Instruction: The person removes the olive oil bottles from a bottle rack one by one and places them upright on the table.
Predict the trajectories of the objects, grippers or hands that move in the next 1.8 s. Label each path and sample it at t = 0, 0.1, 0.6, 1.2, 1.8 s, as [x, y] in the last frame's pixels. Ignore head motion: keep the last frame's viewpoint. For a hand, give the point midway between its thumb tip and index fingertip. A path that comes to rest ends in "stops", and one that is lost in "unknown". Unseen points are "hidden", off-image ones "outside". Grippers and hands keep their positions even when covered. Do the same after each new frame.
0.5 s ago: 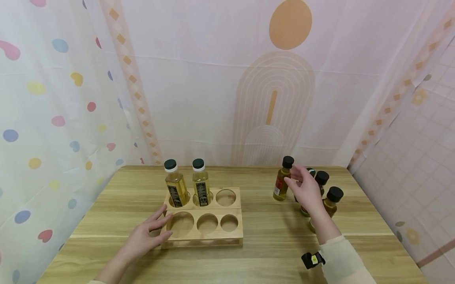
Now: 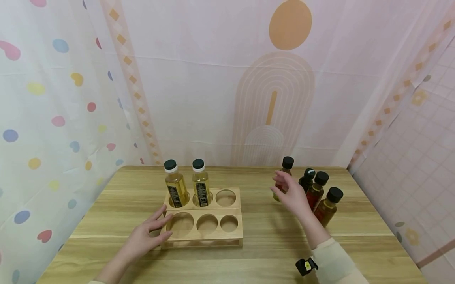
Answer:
right hand: [262, 179] [257, 181] [231, 186] [206, 181] unknown

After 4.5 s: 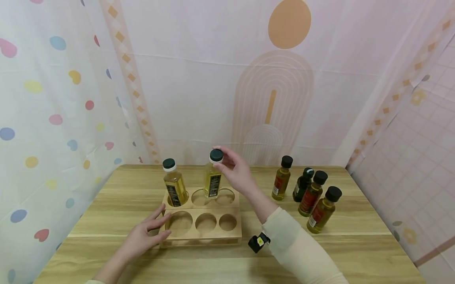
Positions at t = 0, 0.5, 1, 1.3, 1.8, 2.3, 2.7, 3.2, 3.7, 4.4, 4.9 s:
black-label oil bottle with green cap: [213, 175] [234, 178] [259, 187] [271, 193] [284, 195] [289, 195] stops
right hand: [203, 157] [225, 158] [252, 166] [263, 171] [278, 172] [283, 172] [284, 172] [285, 173] [285, 173] [283, 173] [273, 170]

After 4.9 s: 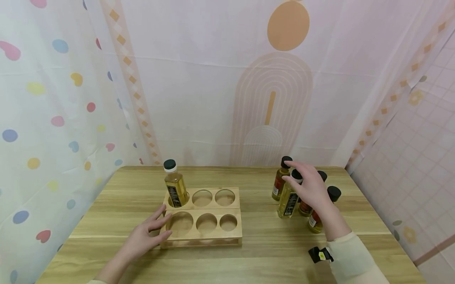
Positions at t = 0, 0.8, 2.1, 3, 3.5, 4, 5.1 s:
right hand: [273, 170] [232, 176] [178, 176] [159, 166] [158, 165] [159, 168] [172, 162]

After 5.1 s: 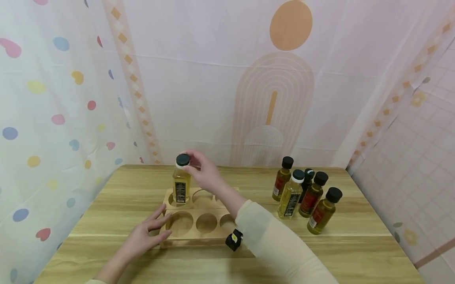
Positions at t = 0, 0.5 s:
black-label oil bottle with green cap: [182, 181] [209, 183]
right hand: [173, 162] [198, 163]

